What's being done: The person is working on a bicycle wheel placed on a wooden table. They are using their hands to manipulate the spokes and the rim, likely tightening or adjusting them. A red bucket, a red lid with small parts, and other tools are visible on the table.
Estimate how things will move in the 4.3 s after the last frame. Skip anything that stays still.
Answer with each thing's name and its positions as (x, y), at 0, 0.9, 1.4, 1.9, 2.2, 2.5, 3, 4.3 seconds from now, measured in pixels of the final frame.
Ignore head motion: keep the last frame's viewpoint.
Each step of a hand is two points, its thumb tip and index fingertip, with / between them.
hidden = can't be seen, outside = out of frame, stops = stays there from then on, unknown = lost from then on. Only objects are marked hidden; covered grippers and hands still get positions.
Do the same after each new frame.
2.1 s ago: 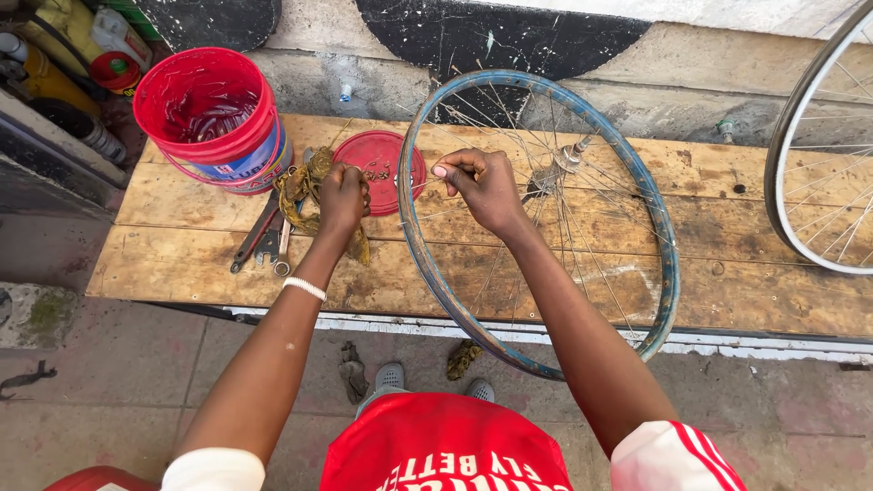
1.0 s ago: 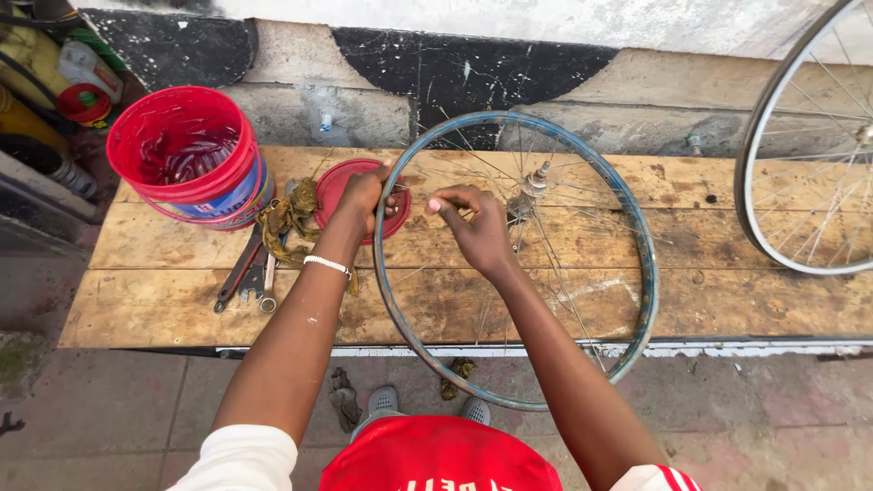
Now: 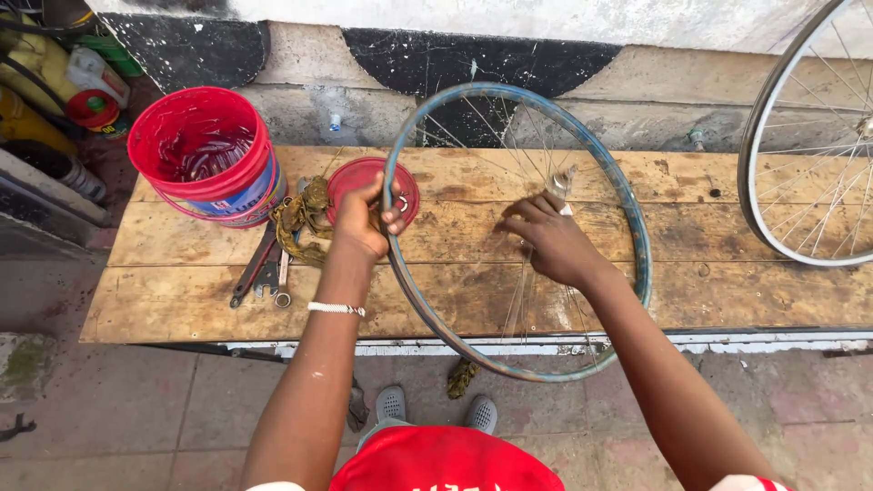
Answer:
blue-rimmed bicycle wheel: (518, 229) (551, 262) (549, 262) (546, 258) (546, 258) (546, 257) (545, 251) (551, 225)
left hand: (378, 172)/(392, 180) (426, 247)/(428, 256) (387, 214)/(390, 206) (376, 203)/(393, 208) (389, 208)/(398, 209) (387, 194)/(400, 208) (401, 196)/(406, 198) (402, 168)/(418, 172)
right hand: (515, 247)/(504, 234) (459, 217)/(459, 194) (459, 217)/(459, 196) (461, 211)/(458, 193) (464, 211)/(459, 193) (464, 210)/(461, 192) (464, 205)/(464, 187) (478, 179)/(477, 162)

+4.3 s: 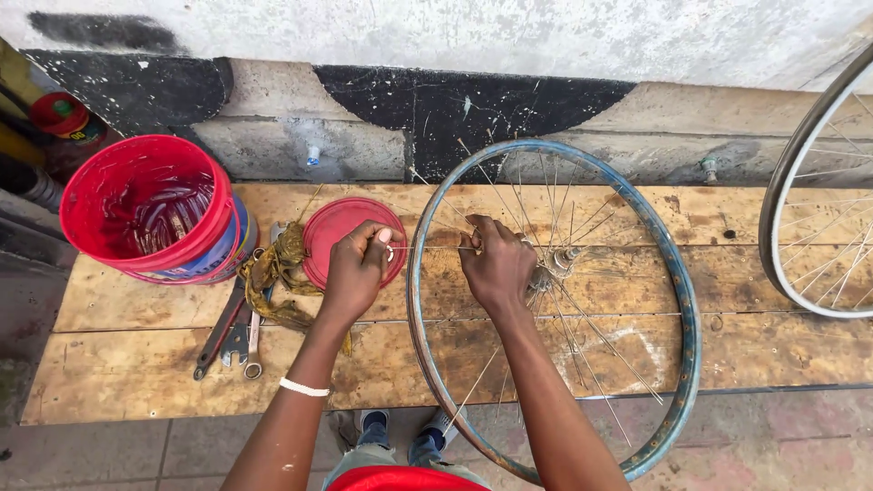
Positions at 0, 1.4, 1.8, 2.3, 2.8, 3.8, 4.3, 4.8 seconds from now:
blue-rimmed bicycle wheel: (554, 300) (558, 303) (560, 304) (562, 308) (561, 310) (559, 314) stops
left hand: (382, 240)/(401, 243) (396, 241)/(409, 238) (373, 227)/(393, 238) (396, 205)/(404, 225) (398, 202)/(397, 227) (395, 214)/(393, 234) (393, 205)/(391, 246) (392, 200)/(402, 237)

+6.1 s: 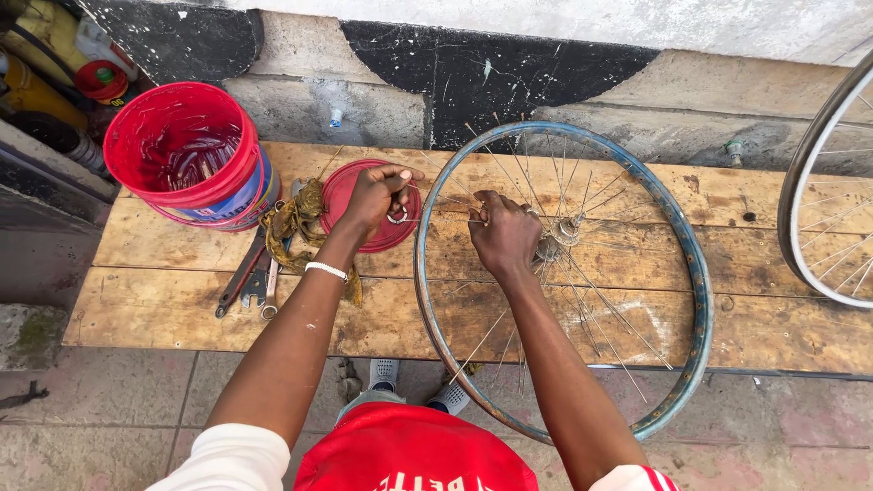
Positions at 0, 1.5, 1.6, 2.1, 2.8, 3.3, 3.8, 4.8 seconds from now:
left hand: (408, 174)/(417, 175) (380, 181)/(382, 188) (385, 183)/(385, 186) (415, 169)/(416, 166) (426, 162)/(422, 158) (422, 170)/(420, 160) (423, 164)/(419, 173) (419, 168)/(409, 169)
right hand: (476, 215)/(478, 199) (477, 221)/(476, 206) (478, 223)/(476, 206) (477, 226)/(475, 209) (474, 229)/(476, 211) (474, 229)/(477, 214) stops

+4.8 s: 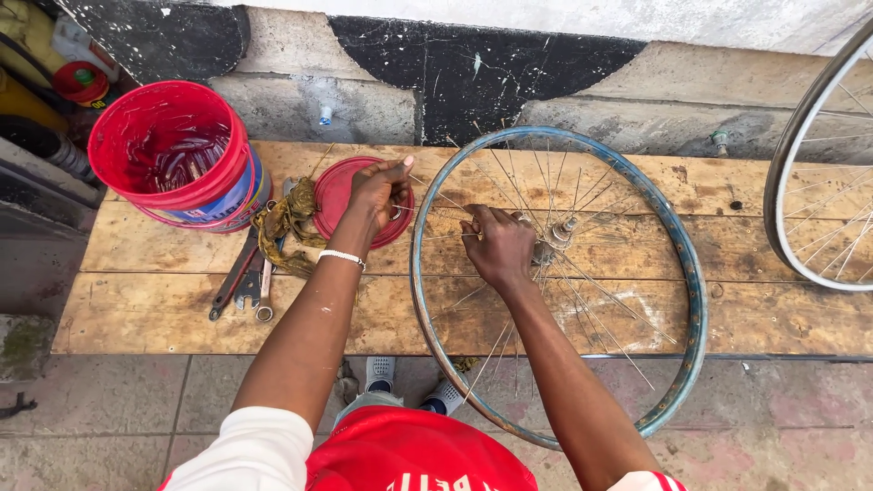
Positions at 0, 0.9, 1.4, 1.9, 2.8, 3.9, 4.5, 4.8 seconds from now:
blue-rimmed bicycle wheel: (558, 282) (557, 282) (558, 281) (555, 283) (563, 291) (585, 257) stops
left hand: (411, 163)/(401, 165) (411, 162)/(406, 159) (422, 142)/(432, 158) (446, 175)/(432, 187) (446, 185)/(438, 199) (430, 241)/(430, 251) (426, 226)/(435, 234) (419, 223)/(436, 236)
right hand: (464, 225)/(467, 212) (464, 225)/(467, 211) (463, 229)/(464, 213) (447, 240)/(459, 198) (542, 200)/(546, 184) (523, 242)/(514, 204) (531, 235)/(519, 200) (533, 232)/(520, 198)

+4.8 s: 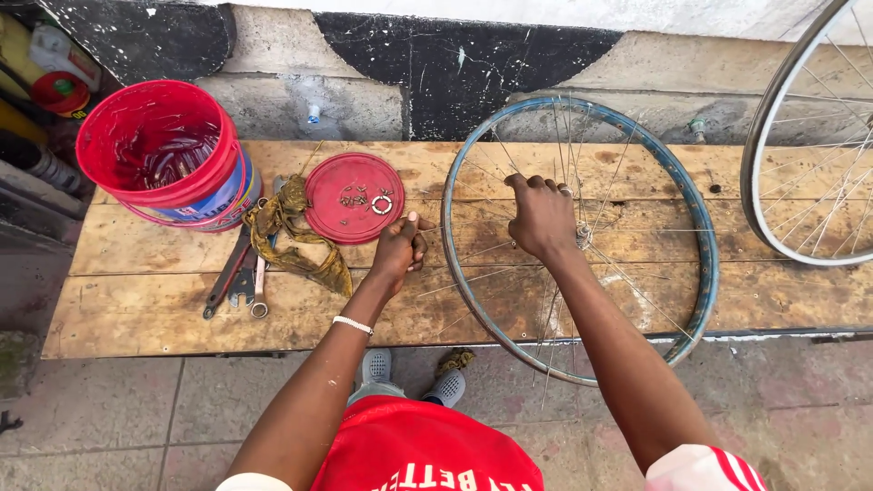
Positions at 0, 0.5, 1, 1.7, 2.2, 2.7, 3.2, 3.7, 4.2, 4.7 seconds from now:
left hand: (412, 214)/(430, 226) (422, 212)/(433, 217) (424, 213)/(431, 214) (424, 197)/(434, 202) (420, 196)/(434, 204) (430, 206)/(437, 206) (393, 188)/(409, 197) (442, 174)/(441, 170) (444, 171)/(447, 173) (444, 175)/(448, 174)

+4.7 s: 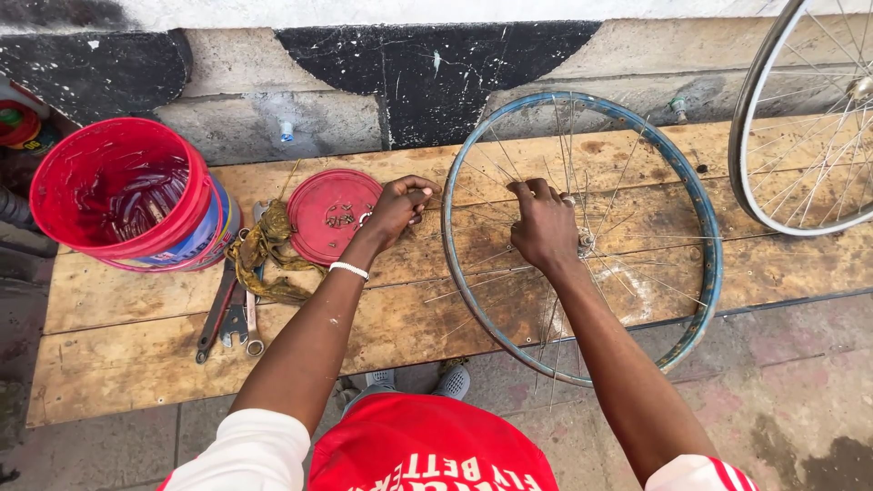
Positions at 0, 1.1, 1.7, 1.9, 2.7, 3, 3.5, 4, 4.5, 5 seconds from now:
left hand: (431, 189)/(435, 188) (418, 175)/(426, 189) (381, 171)/(380, 191) (378, 194)/(373, 208) (443, 181)/(444, 167) (430, 170)/(434, 166) (436, 186)/(436, 168) (426, 187)/(427, 181) (418, 191)/(420, 185) (413, 192)/(415, 181)
right hand: (523, 224)/(510, 189) (525, 221)/(510, 185) (523, 222)/(508, 187) (523, 223)/(507, 187) (521, 229)/(498, 192) (521, 223)/(499, 197) (520, 229)/(499, 197) (520, 231)/(501, 206) (449, 219)/(471, 173) (465, 206)/(476, 171)

